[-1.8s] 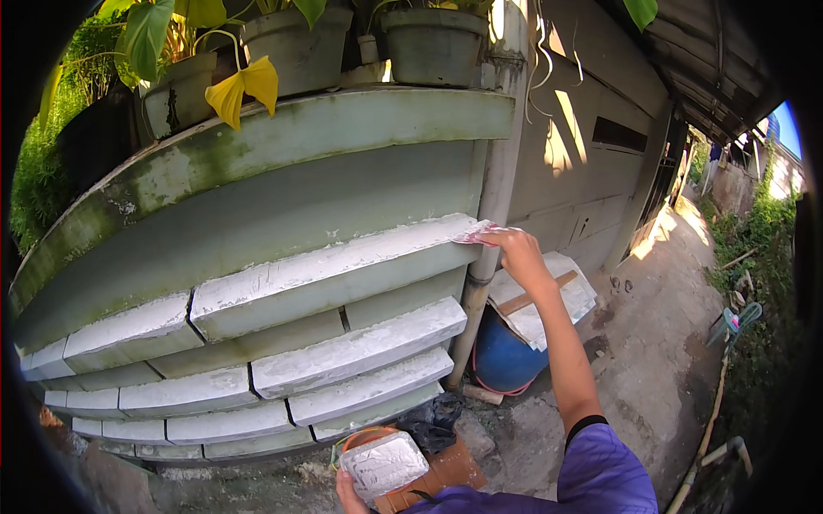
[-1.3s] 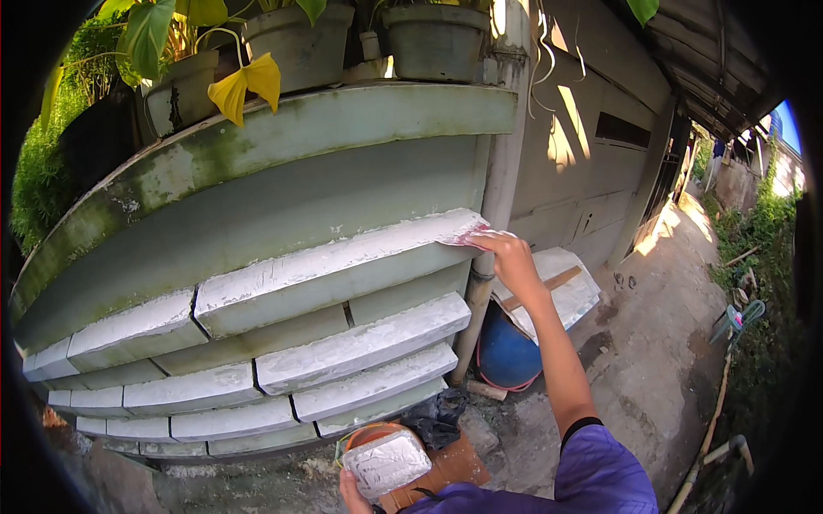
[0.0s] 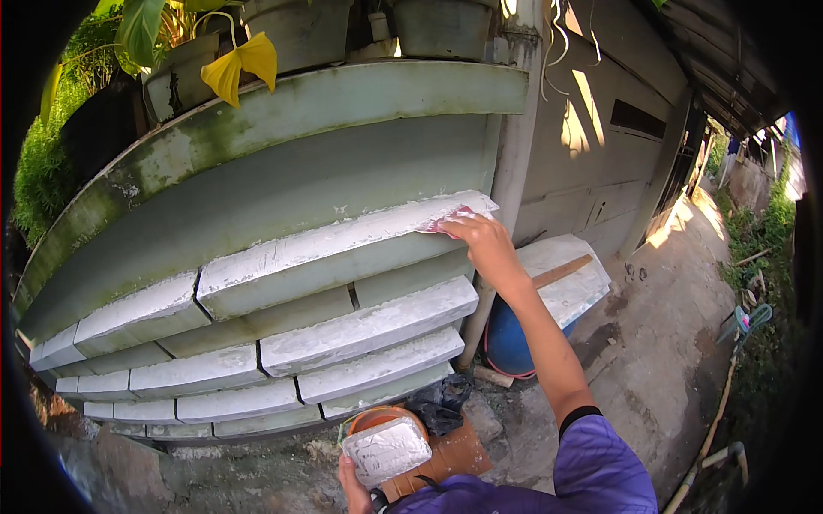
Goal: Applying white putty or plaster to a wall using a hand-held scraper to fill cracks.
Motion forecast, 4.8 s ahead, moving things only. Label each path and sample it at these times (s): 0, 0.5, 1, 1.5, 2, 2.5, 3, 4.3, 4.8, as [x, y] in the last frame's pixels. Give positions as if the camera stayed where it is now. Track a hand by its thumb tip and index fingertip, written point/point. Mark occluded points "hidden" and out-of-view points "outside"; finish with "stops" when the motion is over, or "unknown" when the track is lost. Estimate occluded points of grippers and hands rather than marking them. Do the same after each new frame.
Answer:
red plastic putty scraper: [450, 221] [431, 218] [412, 227] [423, 231] [411, 243] [419, 246] [419, 230] [417, 258] [421, 244]
right hand: [478, 238]/[452, 223] [450, 234]/[430, 224] [425, 245]/[411, 233] [426, 248]/[420, 242] [414, 261]/[408, 253] [419, 259]/[411, 249] [418, 254]/[409, 240] [416, 280]/[404, 261] [416, 272]/[409, 254]

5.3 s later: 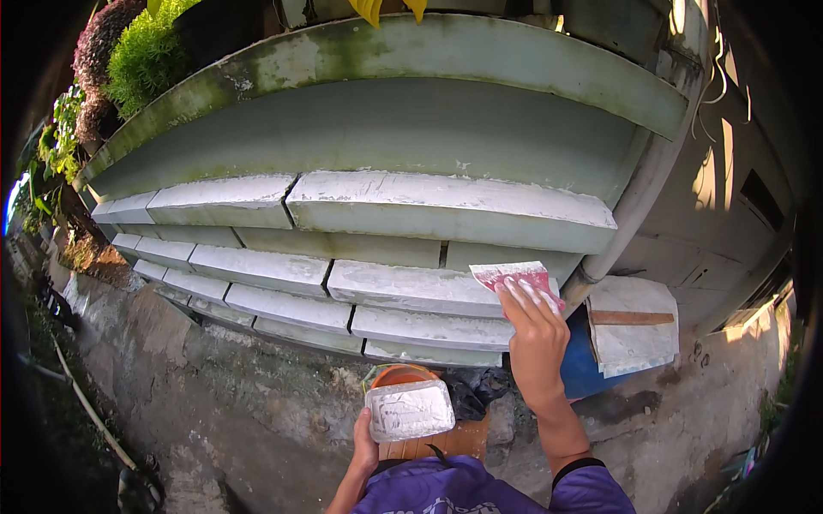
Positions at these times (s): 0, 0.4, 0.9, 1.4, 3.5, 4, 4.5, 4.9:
red plastic putty scraper: [514, 281] [454, 390] [459, 398] [457, 375] [443, 389] [449, 360] [393, 218] [382, 202]
rectangular plastic tub of white putty: [409, 411] [433, 404] [455, 406] [453, 391] [408, 404] [395, 401] [374, 402] [350, 400]
left hand: [361, 410]/[379, 405] [388, 403]/[402, 395] [410, 399]/[425, 393] [412, 379]/[426, 370] [365, 387]/[381, 379] [349, 389]/[366, 379] [329, 394]/[347, 386] [308, 395]/[325, 386]
right hand: [514, 313]/[504, 291] [473, 390]/[459, 372] [476, 399]/[458, 374] [479, 380]/[459, 351] [456, 381]/[457, 368] [457, 373]/[457, 347] [419, 247]/[407, 224] [402, 222]/[374, 204]

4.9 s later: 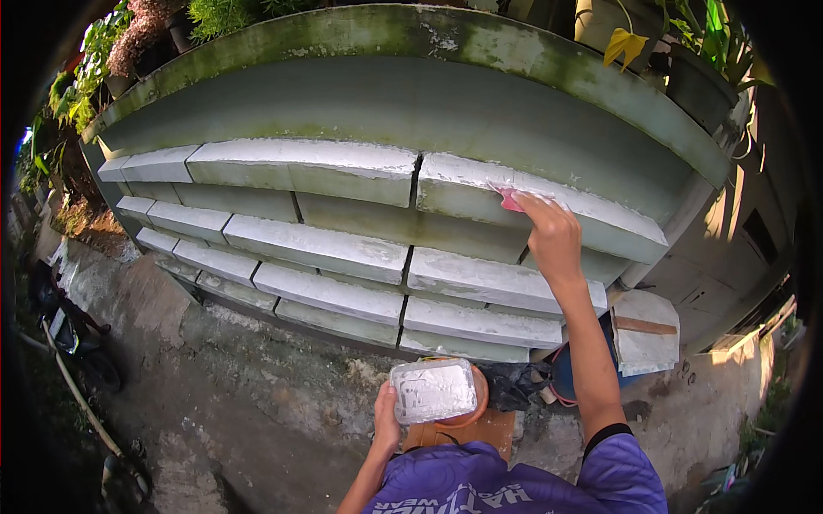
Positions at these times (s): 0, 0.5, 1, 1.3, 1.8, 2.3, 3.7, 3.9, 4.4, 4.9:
red plastic putty scraper: [521, 198] [516, 192] [456, 191] [455, 189] [484, 193] [549, 179] [497, 189] [509, 188] [497, 191] [514, 183]
right hand: [535, 218]/[515, 198] [542, 209]/[524, 190] [466, 212]/[447, 189] [475, 207]/[454, 187] [503, 206]/[481, 189] [556, 193]/[541, 179] [516, 204]/[497, 191] [514, 204]/[494, 188] [508, 210]/[490, 194] [526, 193]/[524, 180]

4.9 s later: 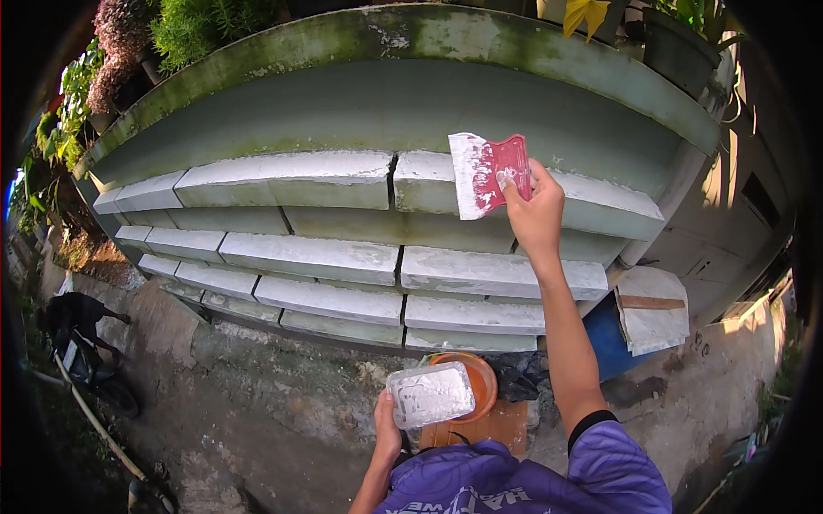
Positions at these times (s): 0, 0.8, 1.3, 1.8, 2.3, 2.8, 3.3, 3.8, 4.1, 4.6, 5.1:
red plastic putty scraper: [490, 173] [513, 172] [503, 189] [499, 156] [514, 175] [490, 175] [477, 180] [463, 180] [424, 170] [415, 166] [414, 156]
right hand: [503, 182]/[500, 168] [525, 168]/[525, 163] [513, 184]/[507, 179] [521, 170]/[513, 144] [518, 189]/[501, 178] [512, 193]/[498, 177] [495, 192]/[479, 177] [486, 194]/[466, 179] [449, 183]/[428, 172] [440, 176]/[421, 165] [437, 171]/[418, 160]

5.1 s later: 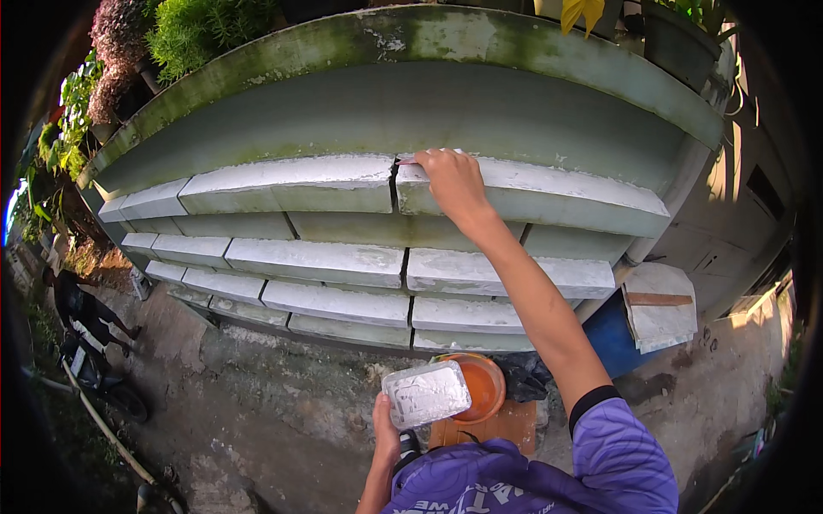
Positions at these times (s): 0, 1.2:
red plastic putty scraper: [417, 158] [442, 186]
right hand: [440, 172]/[422, 162] [465, 203]/[441, 191]

